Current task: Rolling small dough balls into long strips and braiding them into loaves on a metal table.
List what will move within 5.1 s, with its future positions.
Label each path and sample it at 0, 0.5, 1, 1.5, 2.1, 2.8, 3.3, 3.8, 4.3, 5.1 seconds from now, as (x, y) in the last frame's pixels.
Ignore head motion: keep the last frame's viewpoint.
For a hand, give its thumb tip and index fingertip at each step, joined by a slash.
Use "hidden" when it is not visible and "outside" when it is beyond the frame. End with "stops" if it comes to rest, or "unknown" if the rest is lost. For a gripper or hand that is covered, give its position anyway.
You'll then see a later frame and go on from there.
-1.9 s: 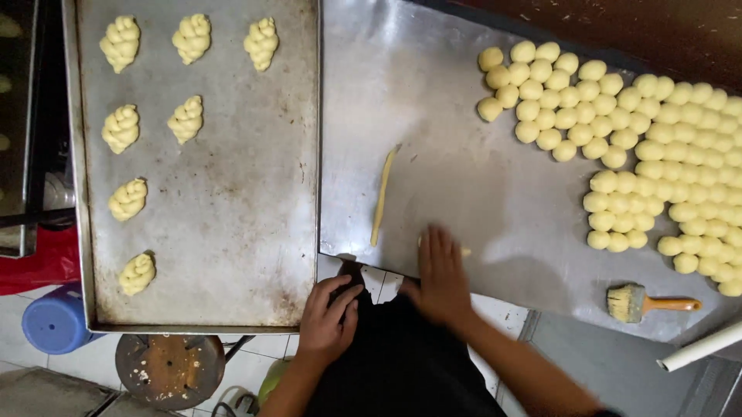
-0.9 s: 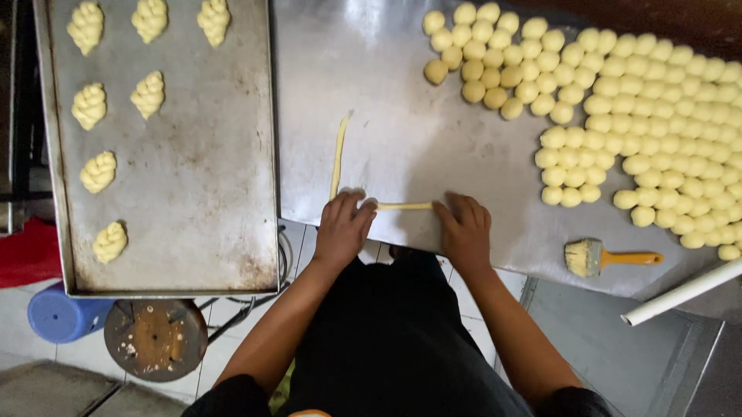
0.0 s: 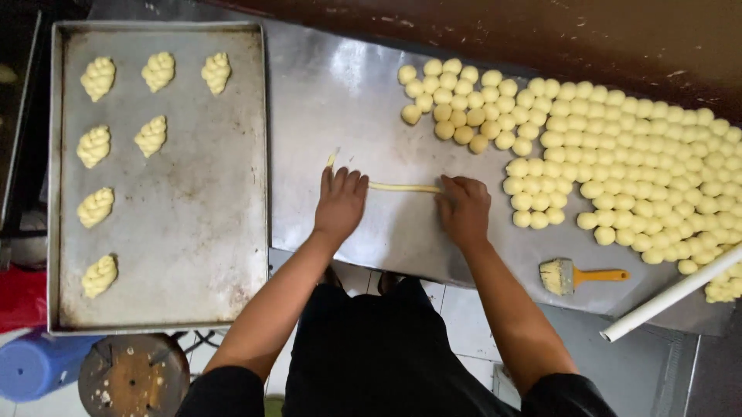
yellow dough strip: (403, 188) (358, 197) (349, 190) stops
yellow dough piece: (478, 144) (478, 144) (478, 144) (454, 185) (409, 172) (412, 233) (422, 234) (428, 214) (430, 213) (331, 195)
left hand: (363, 196)/(365, 180) (360, 239)/(355, 237) (372, 259)/(363, 231) (355, 254)/(358, 230) (348, 262)/(352, 245) (373, 244)/(375, 223) (398, 234)/(403, 228) (430, 242)/(419, 199) (407, 224)/(404, 200) (336, 230)/(331, 227)
right hand: (440, 197)/(443, 180) (357, 159)/(353, 158) (364, 140)/(374, 135) (453, 194)/(456, 175) (371, 171)/(390, 134) (376, 267)/(394, 225) (461, 239)/(453, 231) (427, 241)/(448, 205) (461, 228)/(470, 208) (329, 159)/(334, 153)

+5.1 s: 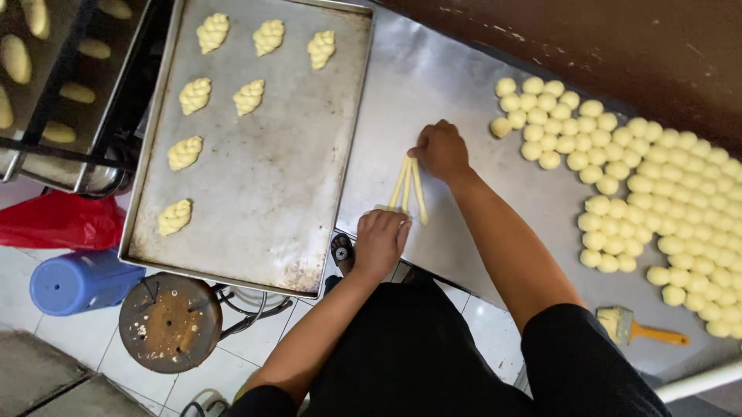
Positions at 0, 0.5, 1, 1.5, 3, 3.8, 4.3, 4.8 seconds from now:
yellow dough strip: (399, 183) (399, 183) (404, 151) hidden hidden hidden hidden hidden
yellow dough strip: (419, 192) (419, 192) (439, 143) hidden hidden hidden hidden hidden
left hand: (410, 223)/(406, 219) (396, 232)/(398, 220) (406, 126)/(398, 129) (410, 139)/(408, 136) (358, 160)/(356, 146) (379, 142)/(375, 140) (444, 196)/(437, 166) (408, 193)/(409, 175)
right hand: (415, 153)/(421, 147) (436, 195)/(440, 190) (460, 139)/(463, 134) (384, 180)/(379, 178) (435, 181)/(433, 172) (363, 188)/(370, 159) (467, 167)/(471, 156) (434, 181)/(441, 180)

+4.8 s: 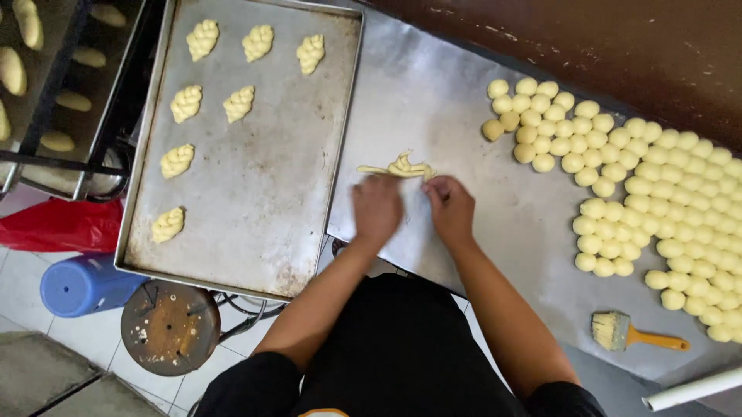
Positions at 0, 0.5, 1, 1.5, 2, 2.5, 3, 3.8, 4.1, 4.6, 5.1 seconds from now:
braided dough loaf: (405, 167) (402, 166) (403, 169) (401, 171) (400, 172) (402, 172) (402, 172) (401, 172) (399, 173) (390, 174) (233, 155)
left hand: (397, 198)/(398, 179) (380, 172)/(375, 159) (425, 220)/(416, 190) (382, 187)/(380, 181) (394, 217)/(403, 198) (390, 205)/(388, 194) (399, 207)/(402, 201) (396, 210)/(390, 202) (401, 198)/(393, 199) (390, 190)/(373, 173) (221, 166)/(198, 143)
right hand: (423, 186)/(429, 185) (375, 203)/(374, 184) (426, 179)/(427, 175) (400, 203)/(397, 196) (413, 194)/(414, 189) (414, 210)/(403, 201) (409, 218)/(403, 214) (418, 224)/(403, 212) (415, 157)/(406, 145) (388, 162)/(385, 151) (233, 154)/(228, 136)

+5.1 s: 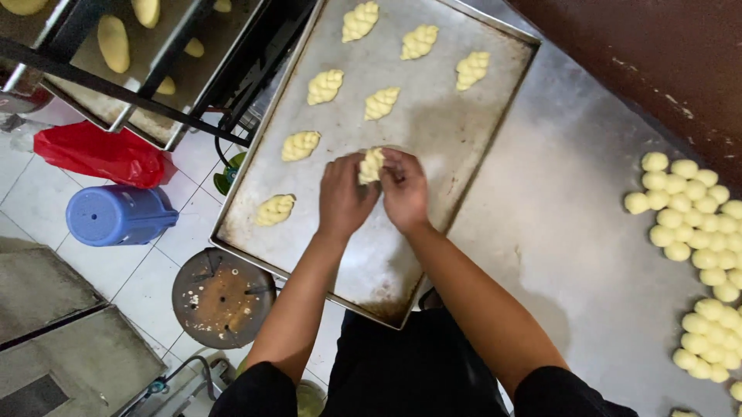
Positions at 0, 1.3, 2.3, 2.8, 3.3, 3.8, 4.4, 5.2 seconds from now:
braided dough loaf: (371, 166) (354, 164) stops
yellow dough piece: hidden (535, 271) (528, 212) (520, 282) (554, 304) (556, 265) (562, 253) (536, 260)
left hand: (376, 183)/(365, 156) (523, 290)/(536, 283) (495, 302)/(506, 297) (519, 296)/(534, 271) (549, 341)/(560, 322) (564, 312)/(571, 270) (533, 243)/(541, 229) (514, 321)/(520, 304)
right hand: (383, 170)/(385, 151) (547, 298)/(545, 298) (525, 166)/(575, 139) (534, 300)/(545, 281) (550, 343)/(549, 329) (548, 307)/(576, 274) (599, 287)/(615, 274) (585, 237)/(602, 240)

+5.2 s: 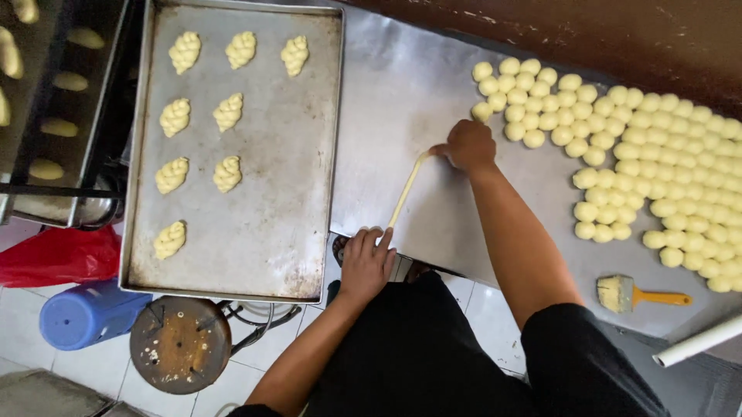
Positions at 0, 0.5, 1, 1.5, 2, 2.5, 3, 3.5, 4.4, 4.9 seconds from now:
yellow dough piece: (584, 178) (582, 168) (476, 184) (460, 212) (452, 236) (473, 236) (474, 224) (486, 217) (431, 194) (440, 190)
yellow dough piece: hidden hidden (588, 210) (588, 210) (588, 210) (588, 210) (588, 210) (588, 210) (588, 210) (597, 193)
left hand: (394, 249)/(391, 232) (390, 254)/(392, 225) (386, 255)/(390, 238) (380, 257)/(387, 241) (430, 245)/(438, 223) (449, 248)/(454, 234) (472, 268)/(464, 221) (443, 213)/(450, 199) (438, 257)/(438, 235) (424, 248)/(432, 224)
right hand: (434, 154)/(449, 151) (571, 176)/(583, 162) (437, 178)/(466, 138) (435, 206)/(462, 173) (435, 277)/(451, 241) (489, 262)/(491, 250) (470, 268)/(499, 236) (517, 235)/(522, 221) (435, 148)/(452, 143) (591, 206)/(610, 197)

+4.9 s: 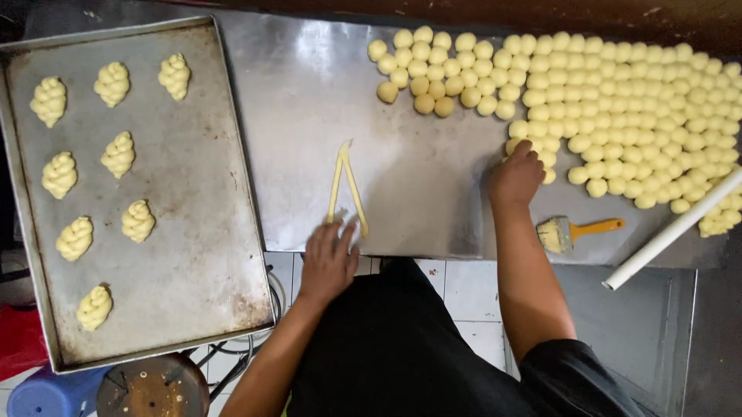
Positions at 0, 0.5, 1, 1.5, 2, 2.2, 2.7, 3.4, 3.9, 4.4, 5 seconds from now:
yellow dough piece: (514, 148) (414, 208) (412, 220) (408, 187) (419, 212) (427, 217) (431, 195) (440, 174) (347, 196) (333, 198) (339, 200)
left hand: (356, 247)/(355, 222) (329, 204)/(315, 185) (324, 198)/(311, 179) (330, 204)/(314, 187) (393, 216)/(396, 209) (398, 233)/(398, 217) (444, 249)/(428, 205) (397, 170)/(403, 163) (347, 239)/(345, 235) (342, 240)/(337, 230) (327, 212)/(321, 212)
right hand: (510, 163)/(525, 150) (392, 264)/(395, 244) (372, 262)/(396, 211) (367, 204)/(392, 164) (448, 221)/(443, 211) (453, 238)/(451, 236) (424, 240)/(433, 201) (472, 185)/(475, 180) (357, 159)/(355, 159) (339, 145)/(355, 140) (368, 212)/(370, 206)

